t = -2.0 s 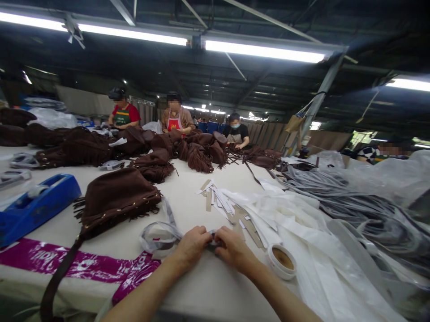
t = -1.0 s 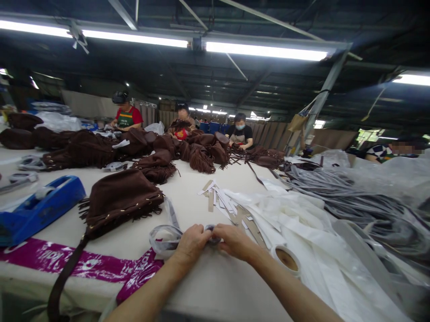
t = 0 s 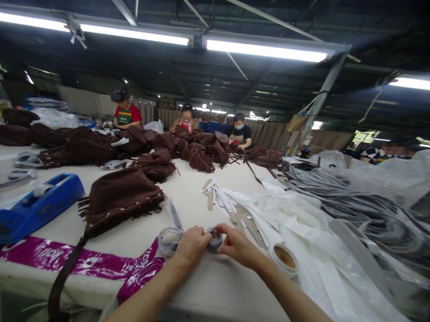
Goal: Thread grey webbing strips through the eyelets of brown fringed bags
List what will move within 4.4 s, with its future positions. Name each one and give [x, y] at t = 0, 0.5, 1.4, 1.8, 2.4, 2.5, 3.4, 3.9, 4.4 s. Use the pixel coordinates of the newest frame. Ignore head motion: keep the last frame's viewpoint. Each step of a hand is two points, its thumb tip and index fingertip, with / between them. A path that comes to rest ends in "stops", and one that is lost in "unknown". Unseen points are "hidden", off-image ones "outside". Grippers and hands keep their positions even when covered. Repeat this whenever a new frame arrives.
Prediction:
grey wrapped bag strap: [214, 238] [212, 235] [215, 239] [213, 237] [226, 239] [226, 239] [228, 233] [228, 237] [228, 245]
left hand: [206, 241]/[208, 241] [200, 234]/[203, 236] [199, 236]/[204, 237] [206, 235]/[206, 244] [160, 234]/[155, 237] [156, 232]/[156, 233] [225, 253]/[232, 235] [225, 251]/[233, 244] [218, 243]/[224, 243]
right hand: [220, 249]/[212, 237] [218, 243]/[214, 246] [220, 250]/[216, 251] [215, 245]/[213, 229] [230, 248]/[228, 240] [231, 248]/[228, 241] [229, 238]/[229, 226] [232, 235]/[231, 228] [236, 254]/[234, 257]

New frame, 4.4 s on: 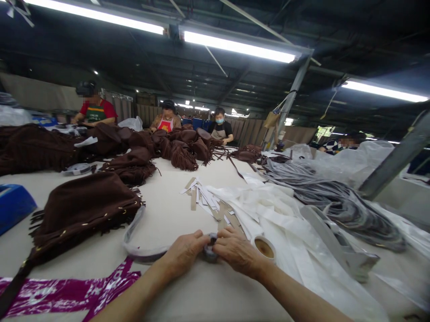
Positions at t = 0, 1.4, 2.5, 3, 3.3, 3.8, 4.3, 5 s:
grey wrapped bag strap: [211, 247] [198, 233] [187, 233] [186, 242] [175, 234] [181, 238] [171, 222] [170, 228]
left hand: [201, 246]/[207, 245] [191, 244]/[202, 238] [179, 247]/[190, 241] [173, 241]/[179, 239] [170, 240]/[182, 231] [172, 242]/[179, 242] [165, 235]/[177, 225] [154, 230]/[168, 217]
right hand: [219, 254]/[217, 258] [203, 243]/[201, 222] [190, 247]/[188, 231] [191, 249]/[191, 251] [181, 235]/[179, 232] [188, 247]/[187, 247] [176, 226]/[174, 227] [172, 238]/[172, 237]

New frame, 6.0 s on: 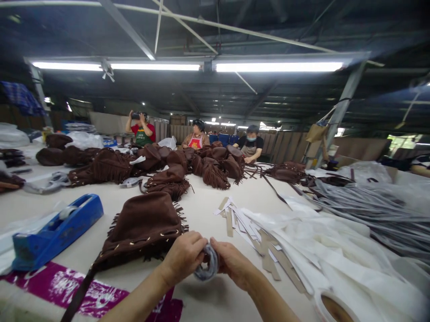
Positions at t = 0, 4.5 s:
grey wrapped bag strap: [207, 262] [172, 307]
left hand: [204, 248]/[205, 250] [168, 317]/[174, 312]
right hand: [211, 237]/[206, 253] outside

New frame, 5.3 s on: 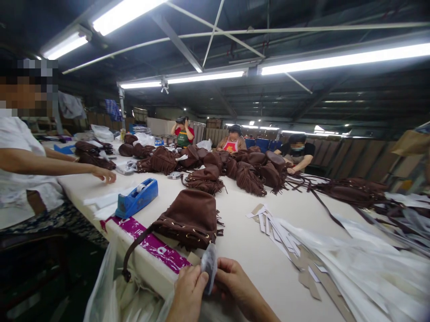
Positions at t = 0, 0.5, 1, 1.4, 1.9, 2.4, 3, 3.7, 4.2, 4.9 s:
grey wrapped bag strap: [209, 267] [208, 262] [207, 258] [205, 264] [205, 265] [201, 265] [201, 268] [201, 266] [206, 258] [207, 262]
white and tan cardboard strip: [198, 262] [196, 257] [195, 253] [212, 277] [199, 260] [200, 261] [201, 260] [203, 262] stops

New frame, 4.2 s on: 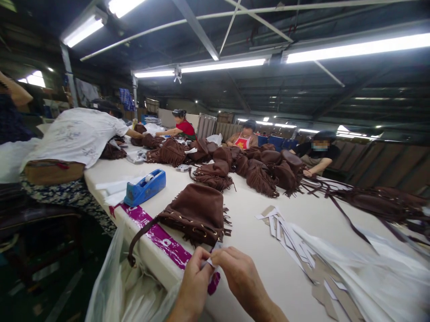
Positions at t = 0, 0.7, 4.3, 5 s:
grey wrapped bag strap: [212, 258] [212, 262] [239, 266] [233, 260]
white and tan cardboard strip: [210, 263] [212, 262] [234, 258] [230, 261]
left hand: [219, 256]/[213, 264] [212, 255]/[207, 262] [238, 256]/[234, 262] [235, 264]/[231, 263]

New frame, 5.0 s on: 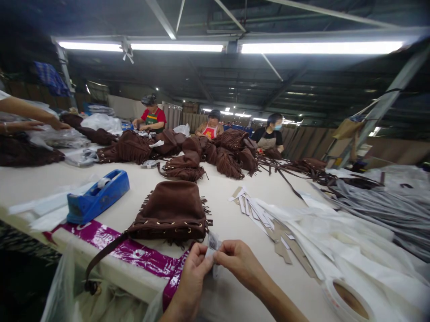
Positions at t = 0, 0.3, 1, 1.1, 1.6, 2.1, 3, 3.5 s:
grey wrapped bag strap: [212, 252] [212, 255] [216, 262] [216, 261] [218, 260] [219, 264] [222, 271] [224, 266]
white and tan cardboard strip: [210, 254] [211, 255] [215, 257] [215, 256] [217, 256] [220, 260] stops
left hand: [215, 256]/[211, 256] [210, 249]/[207, 260] [214, 250]/[210, 258] [214, 250]/[210, 259] [214, 250]/[210, 257] [219, 254]/[214, 258] [217, 265]/[214, 270] [218, 296]/[219, 264]
right hand: [213, 255]/[220, 266] [215, 260]/[220, 267] [225, 264]/[225, 255] [224, 263]/[225, 258] [228, 261]/[226, 266] [225, 261]/[229, 271] [224, 258]/[227, 271] [222, 258]/[233, 270]

